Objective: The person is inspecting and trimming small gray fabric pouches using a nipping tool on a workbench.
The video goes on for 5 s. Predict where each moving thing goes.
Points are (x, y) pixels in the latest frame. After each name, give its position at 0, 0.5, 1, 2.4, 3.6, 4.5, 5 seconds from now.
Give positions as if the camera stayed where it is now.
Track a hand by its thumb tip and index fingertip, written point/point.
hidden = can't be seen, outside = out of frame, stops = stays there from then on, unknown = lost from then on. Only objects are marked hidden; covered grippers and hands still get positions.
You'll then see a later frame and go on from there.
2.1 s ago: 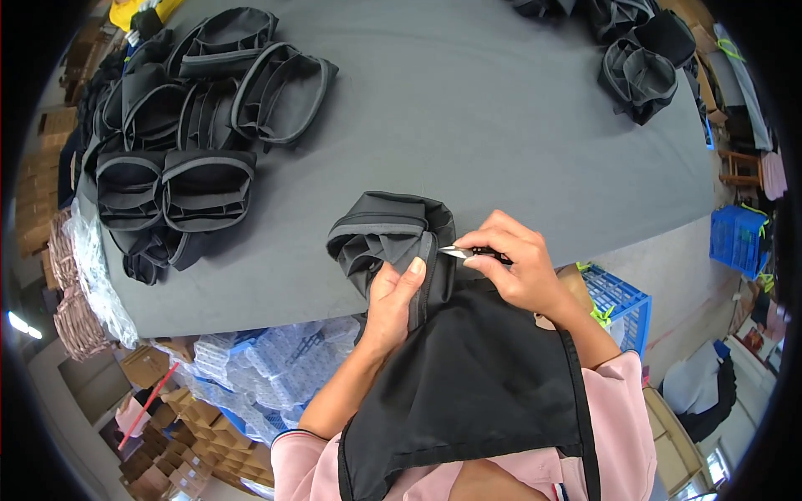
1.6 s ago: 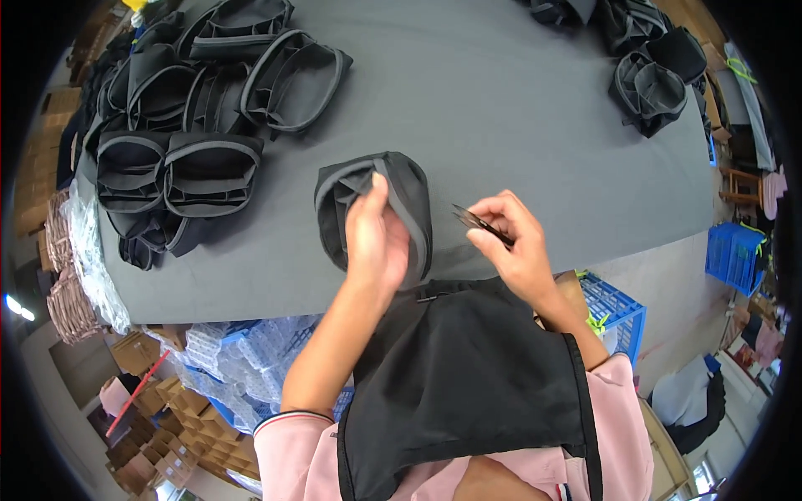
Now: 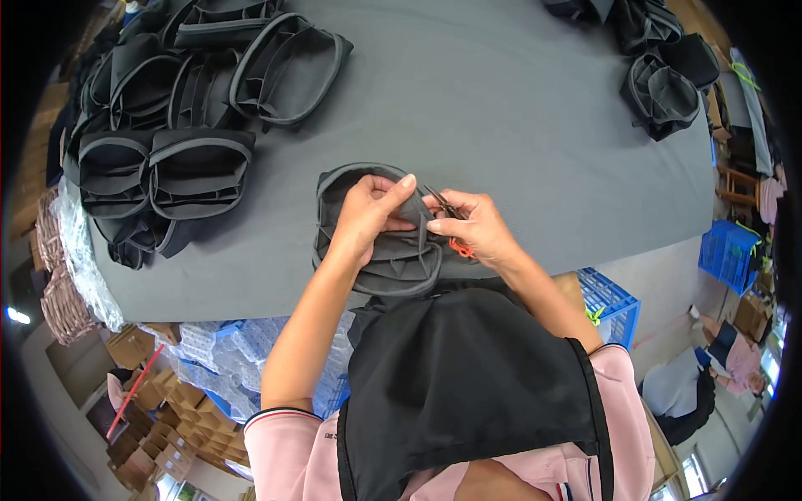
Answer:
black thread nippers: (446, 207) (457, 228) (450, 219) (445, 210) (447, 235) (458, 197) (421, 209)
left hand: (414, 178)/(402, 192) (419, 195)/(405, 200) (421, 192)/(406, 199) (406, 238)/(399, 231) (421, 226)/(407, 227) (419, 230)/(408, 228) (438, 240)/(418, 234)
right hand: (430, 226)/(425, 205) (452, 239)/(453, 213) (456, 226)/(451, 210) (431, 227)/(432, 222) (466, 232)/(451, 223) (438, 218)/(448, 200) (430, 209)/(433, 199)

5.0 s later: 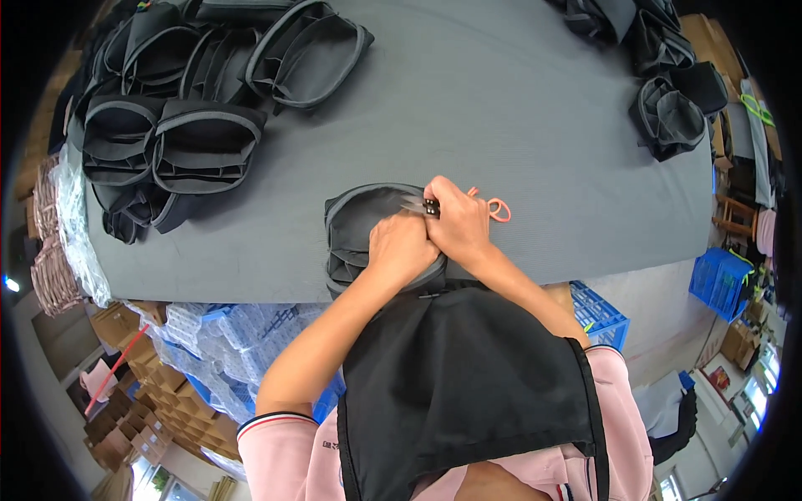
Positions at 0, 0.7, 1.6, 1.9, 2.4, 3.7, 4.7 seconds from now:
gray fabric pouch: (382, 238) (416, 248) (414, 251) (414, 253) (427, 240) (199, 37) (201, 42)
gray fabric pouch: (599, 18) (599, 18) (599, 18) (599, 18) (599, 18) outside (424, 180)
black thread nippers: (425, 205) (480, 220) (489, 255) (479, 260) (474, 254) hidden (485, 245)
left hand: (439, 238)/(419, 231) (456, 242)/(453, 220) (437, 219)/(425, 228) (436, 223)/(427, 226) (441, 213)/(432, 214) (233, 42)/(190, 26) (465, 223)/(445, 201)
right hand: (434, 207)/(438, 197) (478, 227)/(477, 207) (487, 260)/(487, 241) (478, 268)/(479, 248) (483, 260)/(481, 243) outside (487, 227)/(478, 225)

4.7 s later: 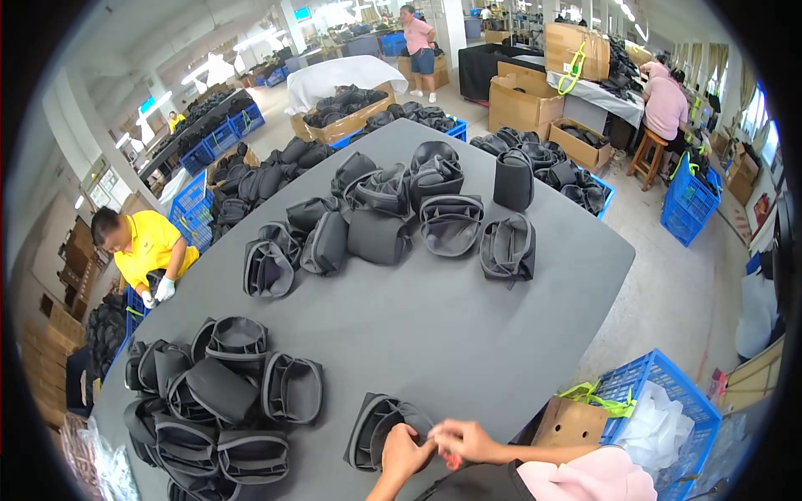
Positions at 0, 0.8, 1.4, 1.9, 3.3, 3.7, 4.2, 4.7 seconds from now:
gray fabric pouch: (388, 432) (362, 448) (360, 449) (361, 446) stops
black thread nippers: (445, 445) (419, 429) (421, 435) (411, 440) (417, 437) (416, 437) (434, 427) (428, 440)
left hand: (433, 439)/(413, 435) (402, 443)/(393, 441) (405, 448)/(392, 445) (406, 446)/(394, 445) (404, 444)/(399, 442) (405, 444)/(399, 442) (401, 435)/(397, 447) (397, 433)/(394, 449)
right hand: (437, 435)/(434, 436) (406, 430)/(409, 435) (411, 443)/(409, 438) (421, 443)/(408, 430) (430, 441)/(416, 432) (429, 440)/(416, 431) (433, 435)/(427, 426) (428, 445)/(418, 435)

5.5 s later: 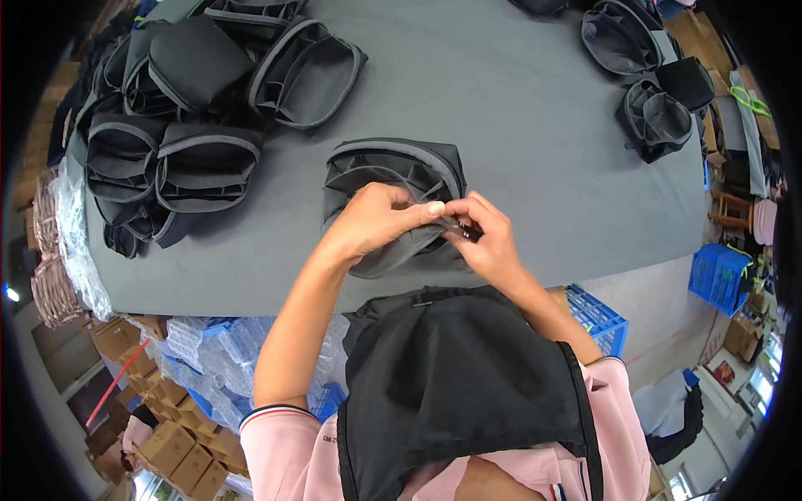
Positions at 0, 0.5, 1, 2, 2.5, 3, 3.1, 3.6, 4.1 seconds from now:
gray fabric pouch: (393, 204) (393, 220) (397, 243) (400, 255) (399, 252) (405, 224) (410, 224) (404, 225) (397, 228)
black thread nippers: (459, 228) (461, 231) (472, 228) (477, 254) (476, 255) (485, 233) (477, 241) (454, 190) (426, 182)
left hand: (436, 212)/(409, 220) (418, 261)/(413, 240) (446, 283)/(438, 265) (441, 262)/(425, 290) (436, 265)/(397, 288) (392, 194)/(409, 201) (377, 171)/(396, 175) (427, 198)/(427, 204) (427, 204)/(421, 201)
right hand: (446, 231)/(448, 212) (453, 244)/(449, 229) (458, 235)/(462, 224) (474, 263)/(469, 244) (475, 262)/(471, 244) (479, 242)/(475, 222) (460, 250)/(470, 223) (437, 197)/(446, 185) (412, 185)/(421, 181)

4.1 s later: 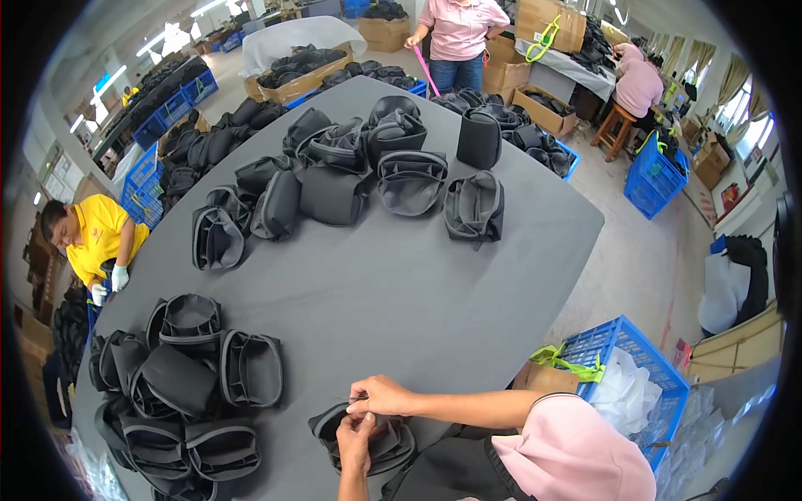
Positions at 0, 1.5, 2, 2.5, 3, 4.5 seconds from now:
black thread nippers: (358, 401) (408, 409) (406, 412) (402, 412) (404, 411) (410, 400)
right hand: (350, 409)/(356, 402) (407, 416)/(402, 405) (409, 417)/(404, 405) (409, 414)/(402, 406) (407, 415)/(401, 406) (404, 405)/(400, 395)

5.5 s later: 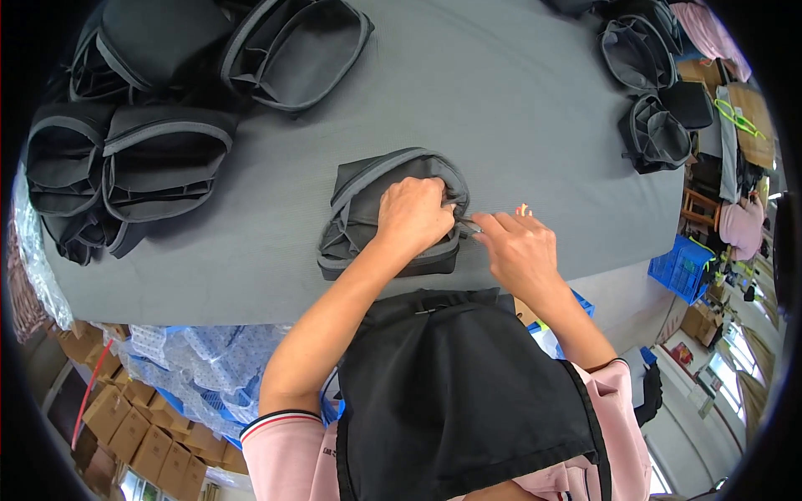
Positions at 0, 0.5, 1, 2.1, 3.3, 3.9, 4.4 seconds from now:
gray fabric pouch: (392, 214) (395, 213) (386, 230) (409, 265) (416, 279) stops
black thread nippers: (472, 228) (470, 220) (457, 198) (498, 215) (491, 257) stops
left hand: (450, 207)/(437, 199) (451, 208)/(437, 199) (439, 218)/(420, 217) (479, 256)/(452, 241) (466, 291)/(459, 264) (467, 295)/(454, 276) (468, 302)/(452, 286)
right hand: (489, 235)/(486, 225) (487, 233)/(483, 221) (440, 205)/(452, 194) (479, 214)/(467, 209) (500, 259)/(494, 242) (506, 263)/(499, 247) (509, 256)/(499, 246)

